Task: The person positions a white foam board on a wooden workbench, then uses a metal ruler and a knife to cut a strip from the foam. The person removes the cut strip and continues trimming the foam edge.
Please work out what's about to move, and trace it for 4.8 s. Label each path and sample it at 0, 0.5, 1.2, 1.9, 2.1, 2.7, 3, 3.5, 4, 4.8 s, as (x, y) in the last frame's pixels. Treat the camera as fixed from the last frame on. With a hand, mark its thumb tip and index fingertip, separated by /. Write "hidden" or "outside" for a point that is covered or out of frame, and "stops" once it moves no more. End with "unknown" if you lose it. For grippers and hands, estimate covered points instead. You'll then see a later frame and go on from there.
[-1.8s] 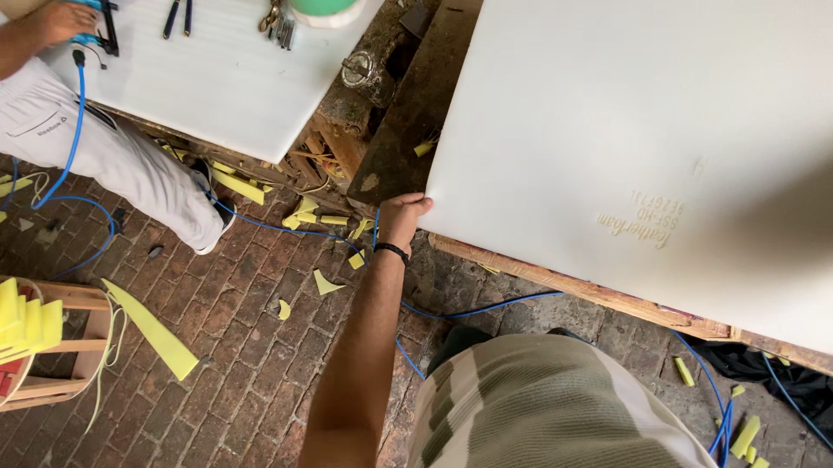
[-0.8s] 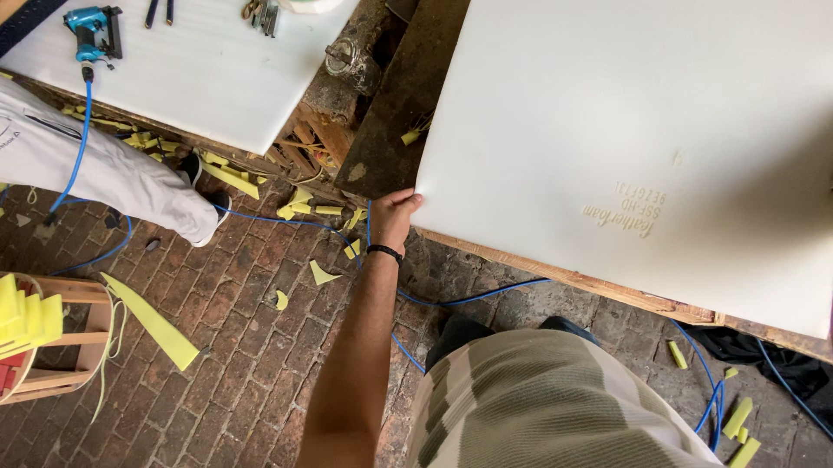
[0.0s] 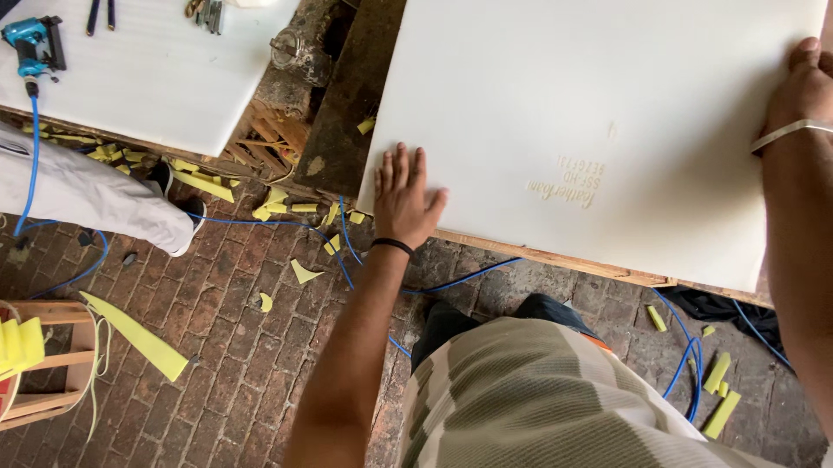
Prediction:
white foam board: (586, 104) (581, 108) (561, 92) (557, 79) (576, 60) (544, 48) (532, 56) (481, 39) (494, 53) (512, 27)
left hand: (440, 187)/(416, 144) (485, 195)/(459, 144) (568, 214)/(553, 152) (638, 239)/(636, 177) (626, 254)/(629, 195) (442, 185)/(448, 134) (432, 186)/(444, 138) (430, 178)/(407, 117) (435, 187)/(419, 125) (446, 123)/(424, 82)
right hand: (808, 41)/(784, 59) (798, 41)/(778, 53) (761, 33)/(736, 65) (744, 48)/(725, 66) (741, 65)/(727, 79) (678, 85)/(719, 88) (570, 105)/(640, 88) (400, 111)/(401, 83) (398, 118)/(405, 102) outside

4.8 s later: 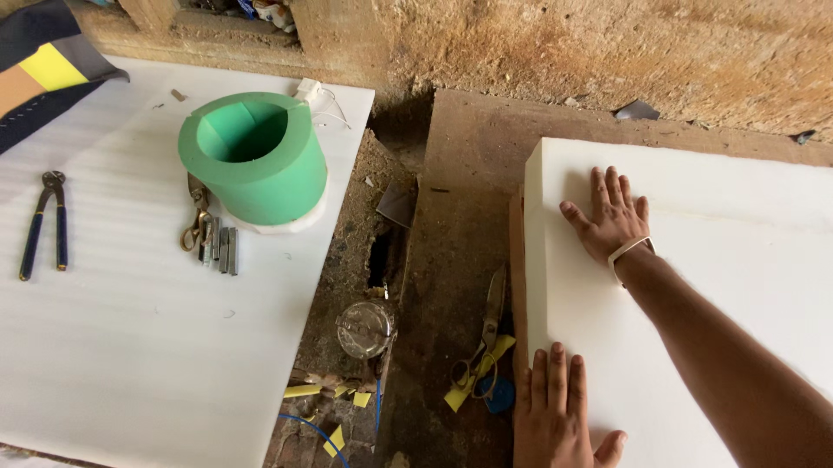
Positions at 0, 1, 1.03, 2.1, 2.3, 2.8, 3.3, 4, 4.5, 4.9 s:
white foam board: (709, 325) (680, 304) (677, 302) (703, 336) (702, 344) (731, 349) (806, 422) (819, 413) outside outside
left hand: (617, 425)/(568, 357) (613, 361)/(553, 304) (611, 363)/(552, 306) (590, 352)/(528, 289) (588, 354)/(528, 291) (597, 364)/(567, 306) (620, 462)/(610, 395) outside outside outside
right hand: (560, 207)/(593, 169) (529, 177)/(554, 144) (528, 177)/(552, 144) (488, 260)/(515, 197) (487, 260)/(515, 198) (602, 432)/(610, 371) outside outside outside outside

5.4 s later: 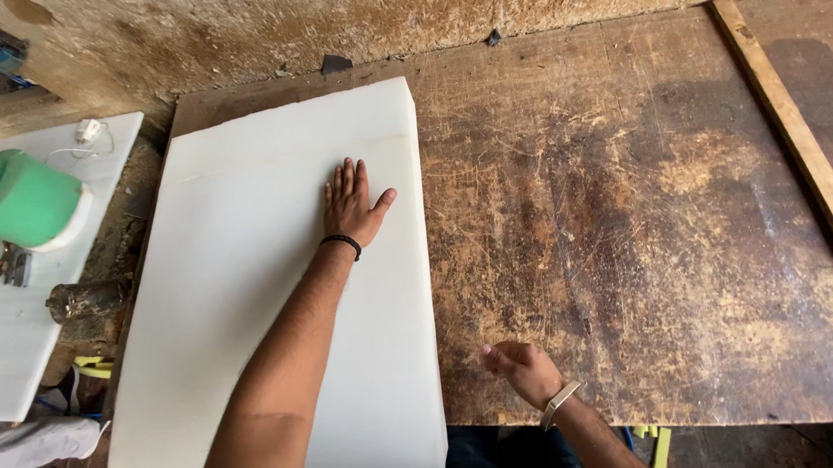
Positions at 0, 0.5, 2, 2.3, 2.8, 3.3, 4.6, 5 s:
white foam board: (286, 273) (287, 259) (291, 259) (302, 283) (297, 283) (278, 320) (259, 345) (249, 332)
left hand: (393, 194)/(356, 161) (393, 171)/(353, 144) (435, 265)/(399, 226) (437, 276)/(398, 240) (469, 359)/(429, 316) (451, 430)/(426, 370) (267, 434)/(256, 386) (269, 431)/(259, 385)
right hand: (484, 351)/(488, 371) (477, 222)/(478, 223) (373, 271)/(353, 222) (372, 279)/(349, 233) (374, 385)/(343, 322) (344, 421)/(334, 344) (245, 447)/(271, 380) (232, 443)/(261, 378)

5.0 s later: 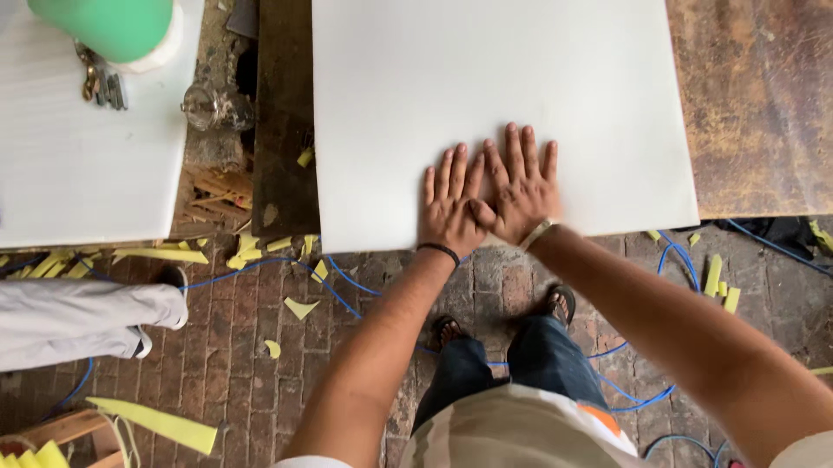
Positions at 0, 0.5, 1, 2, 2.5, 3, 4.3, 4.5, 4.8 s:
white foam board: (495, 85) (475, 71) (477, 86) (471, 79) (464, 73) (477, 53) (464, 58) stops
left hand: (488, 199)/(477, 156) (468, 202)/(465, 154) (388, 210)/(382, 167) (373, 209)/(367, 167) (387, 187)/(366, 147) (570, 180)/(542, 123) (424, 54)/(406, 6) (420, 49)/(405, 6) outside
right hand: (470, 197)/(492, 140) (463, 192)/(484, 140) (377, 216)/(391, 165) (357, 215)/(378, 156) (480, 180)/(519, 130) (578, 152)/(637, 108) (414, 34)/outside (416, 31)/outside outside

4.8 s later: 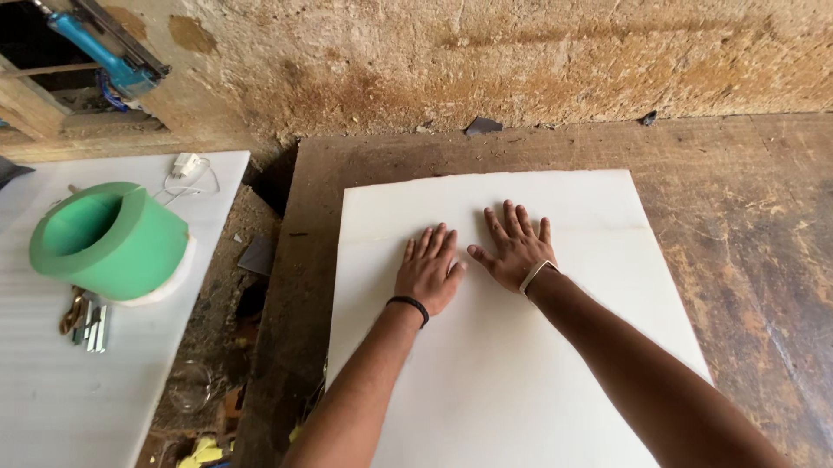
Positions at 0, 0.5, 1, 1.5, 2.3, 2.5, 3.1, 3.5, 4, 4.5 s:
white foam board: (508, 338) (513, 321) (517, 327) (520, 310) (503, 313) (498, 312) (480, 290) (500, 287) (486, 297) (505, 338)
left hand: (461, 266)/(453, 230) (461, 227)/(458, 192) (402, 215)/(394, 189) (398, 218)/(397, 202) (470, 203)/(442, 181) (532, 195)/(509, 173) (533, 187)/(505, 171) (531, 185)/(503, 172) (535, 190)/(505, 164) (548, 370)/(510, 313)
right hand: (470, 250)/(489, 210) (466, 233)/(481, 189) (466, 232)/(479, 188) (389, 230)/(398, 216) (523, 199)/(521, 180) (525, 198)/(521, 177) (562, 190)/(566, 188) (569, 214)/(590, 182) (590, 260)/(597, 219) (577, 252)/(586, 214)

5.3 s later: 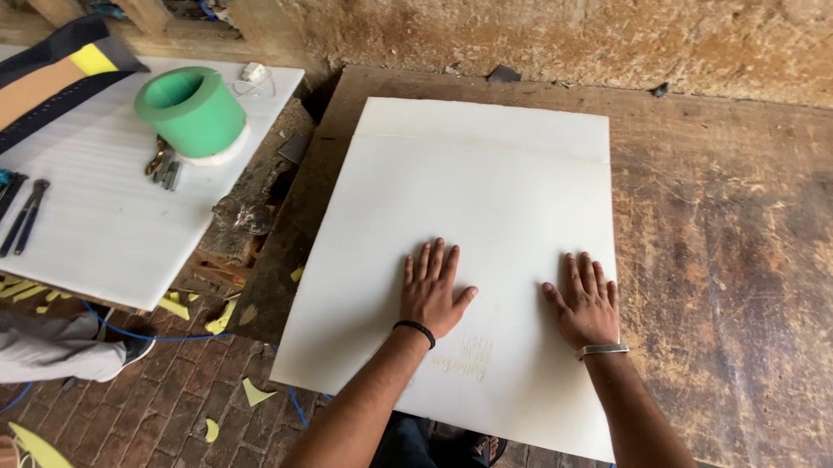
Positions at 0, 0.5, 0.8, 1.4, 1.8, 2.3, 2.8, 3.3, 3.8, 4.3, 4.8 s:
white foam board: (466, 254) (457, 247) (455, 251) (427, 264) (428, 263) (426, 263) (418, 249) (424, 224) (424, 228) (451, 229) (459, 234)
left hand: (472, 285)/(451, 243) (370, 271)/(349, 233) (371, 282)/(359, 238) (352, 293)/(361, 253) (312, 322)/(328, 305) (339, 376)/(331, 323) (330, 356)/(325, 314) (315, 313)/(321, 275) (334, 216)/(340, 197) (406, 136)/(406, 106) (409, 133)/(411, 108)
right hand: (545, 284)/(572, 252) (544, 282)/(583, 259) (466, 294)/(522, 280) (383, 326)/(433, 307) (382, 329)/(429, 304) (381, 333)/(427, 306) (347, 318)/(394, 292) (319, 229)/(357, 194) (322, 225)/(347, 184) (342, 165)/(376, 141) (344, 163)/(378, 137)

